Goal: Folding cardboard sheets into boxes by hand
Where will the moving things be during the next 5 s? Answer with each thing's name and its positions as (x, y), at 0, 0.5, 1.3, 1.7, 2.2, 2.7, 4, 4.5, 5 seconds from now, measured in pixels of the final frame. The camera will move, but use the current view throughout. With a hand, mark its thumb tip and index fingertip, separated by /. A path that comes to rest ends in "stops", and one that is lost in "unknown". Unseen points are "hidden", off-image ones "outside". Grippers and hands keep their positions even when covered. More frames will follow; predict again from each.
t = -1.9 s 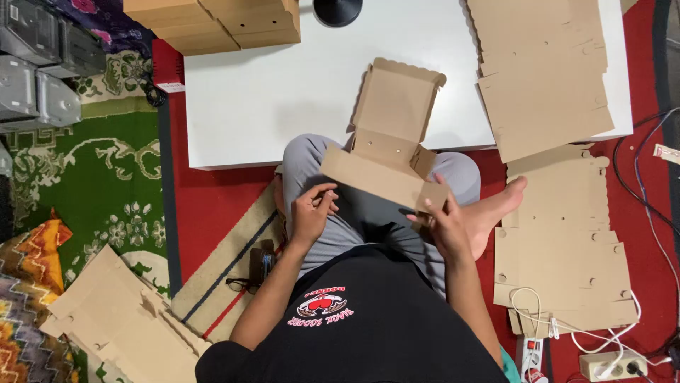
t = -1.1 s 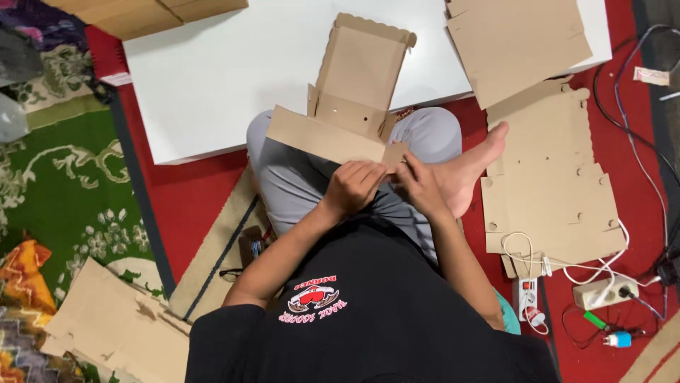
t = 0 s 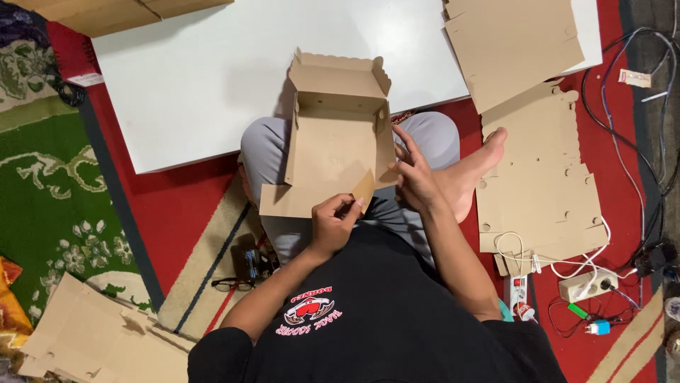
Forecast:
brown cardboard box with scalloped lid: (335, 138) (315, 131) (329, 147) (325, 148) (326, 149) (327, 149) (389, 185) (377, 210) (313, 188)
left hand: (361, 200)/(359, 208) (368, 178)/(363, 177) (389, 181)/(384, 187) (382, 183)/(380, 188) (391, 192)/(384, 182) (381, 192)/(379, 183) (371, 163)/(373, 158) (314, 176)/(317, 165) (269, 177)/(254, 156)
right hand: (388, 167)/(393, 125) (379, 167)/(383, 175) (390, 181)/(391, 183) (388, 184)/(390, 187) (393, 180)/(392, 180) (384, 194)/(387, 189) (465, 182)/(451, 175) (430, 152)/(450, 124) (376, 178)/(397, 141)

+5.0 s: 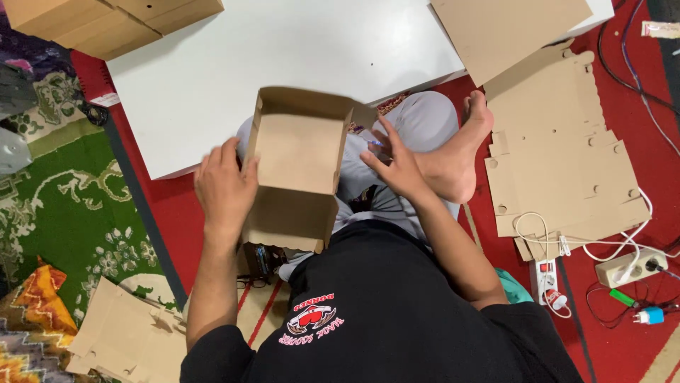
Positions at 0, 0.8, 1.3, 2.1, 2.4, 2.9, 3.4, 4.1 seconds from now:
brown cardboard box with scalloped lid: (299, 168) (295, 159) (289, 156) (292, 155) (291, 154) (285, 161) (286, 162) (295, 160)
left hand: (254, 158)/(238, 140) (357, 81)/(334, 93) (312, 65)/(310, 74) (291, 69)/(287, 74) (296, 77)/(289, 81) (318, 105)/(318, 105) (329, 112)/(328, 114) (341, 109)/(344, 108)
right hand: (362, 153)/(383, 115) (344, 131)/(341, 93) (342, 134)/(331, 99) (345, 132)/(336, 107) (340, 133)/(340, 104) (332, 103)/(334, 103) (331, 103)/(334, 108) (349, 109)/(354, 112)

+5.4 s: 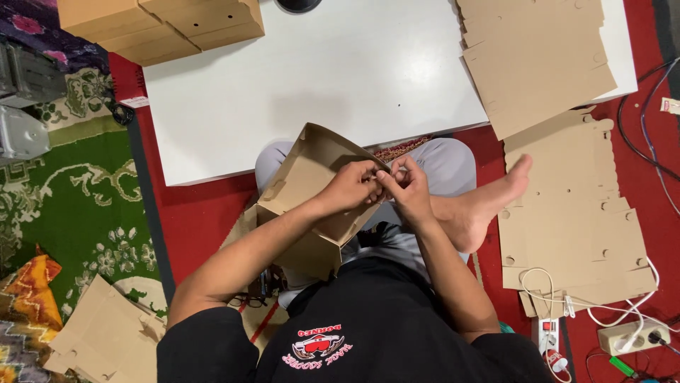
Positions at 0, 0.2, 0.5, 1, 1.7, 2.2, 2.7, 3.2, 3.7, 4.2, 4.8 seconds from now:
brown cardboard box with scalloped lid: (314, 200) (327, 196) (358, 182) (373, 143) (351, 84) (345, 77) (365, 81) (360, 82) (361, 82) stops
left hand: (384, 180)/(383, 179) (391, 187)/(395, 176) (323, 176)/(323, 170) (312, 187)/(303, 179) (330, 153)/(325, 144) (385, 165)/(381, 147) (400, 155)/(397, 150) (393, 145)/(390, 148) (390, 144)/(391, 142) (391, 144)/(392, 139) (394, 149)/(394, 141)
right hand: (380, 173)/(392, 172) (399, 170)/(412, 157) (443, 157)/(450, 144) (455, 95)/(460, 77) (401, 148)/(427, 122) (398, 126)/(404, 131) (409, 135)/(411, 145) (398, 141)/(400, 146) (398, 139)/(397, 143) stops

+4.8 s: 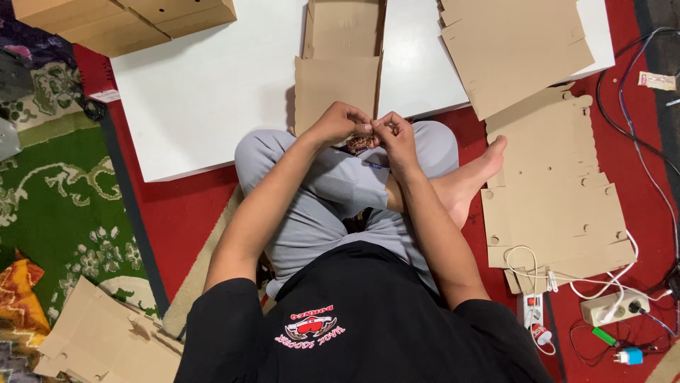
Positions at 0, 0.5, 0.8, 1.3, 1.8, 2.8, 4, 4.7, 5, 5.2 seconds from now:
brown cardboard box with scalloped lid: (340, 62) (347, 63) (348, 64) (334, 84) (357, 109) (314, 165) (296, 191) (305, 182) (298, 185) (297, 186)
left hand: (374, 133)/(374, 125) (377, 134)/(377, 129) (378, 137)/(379, 130) (384, 125)/(394, 126) (387, 57)/(390, 60) (232, 73)/(229, 72) (340, 124)/(342, 127) (354, 148)/(353, 145) (362, 152)/(357, 151) (362, 155)/(357, 154)
right hand: (373, 120)/(374, 124) (375, 126)/(380, 126) (374, 129)/(383, 128) (390, 129)/(384, 128) (418, 135)/(412, 114) (378, 117)/(403, 46) (374, 161)/(377, 123) (376, 137)/(378, 139) (370, 139)/(372, 145) (368, 144)/(371, 152)

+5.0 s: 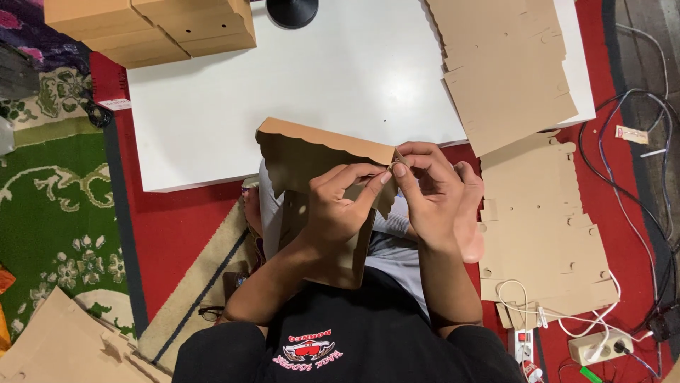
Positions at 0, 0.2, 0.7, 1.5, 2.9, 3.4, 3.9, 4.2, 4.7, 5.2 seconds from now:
brown cardboard box with scalloped lid: (324, 200) (324, 201) (320, 201) (327, 202) (329, 215) (342, 207) (354, 191) (363, 123) (360, 77) (354, 71)
left hand: (388, 174)/(384, 172) (388, 176)/(383, 175) (383, 176)/(380, 176) (384, 181)/(382, 180) (363, 195)/(342, 217) (367, 212)/(365, 212) (288, 152)/(293, 114) (304, 43)/(304, 23) (311, 55)/(329, 35) (313, 83)/(325, 72)
right hand: (396, 163)/(397, 168) (397, 166)/(398, 174) (389, 168)/(392, 173) (392, 174)/(393, 174) (381, 208)/(400, 190) (412, 163)/(411, 163) (430, 126)/(429, 124) (436, 43)/(436, 43) (418, 50)/(410, 27) (399, 88)/(390, 69)

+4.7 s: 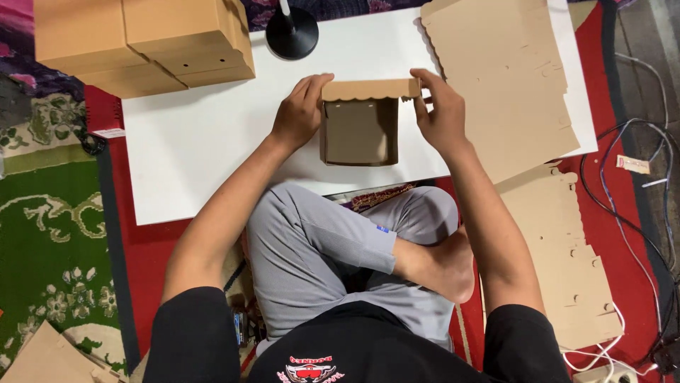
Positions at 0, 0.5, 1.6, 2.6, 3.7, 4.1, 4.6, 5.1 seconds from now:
brown cardboard box with scalloped lid: (361, 119) (355, 110) (348, 147) (335, 144) (324, 123) (327, 124) (344, 131) (329, 117)
left hand: (311, 96)/(330, 77) (312, 119)/(325, 110) (329, 163)/(308, 146) (314, 168)/(291, 153) (311, 153)/(300, 141) (310, 146)/(294, 134) (321, 148)/(308, 133) (298, 150)/(284, 133)
right hand: (421, 94)/(414, 73) (401, 128)/(393, 111) (380, 192)/(374, 165) (361, 165)/(375, 148) (360, 144)/(362, 133) (358, 136)/(364, 122) (377, 135)/(385, 119) (364, 135)/(374, 115)

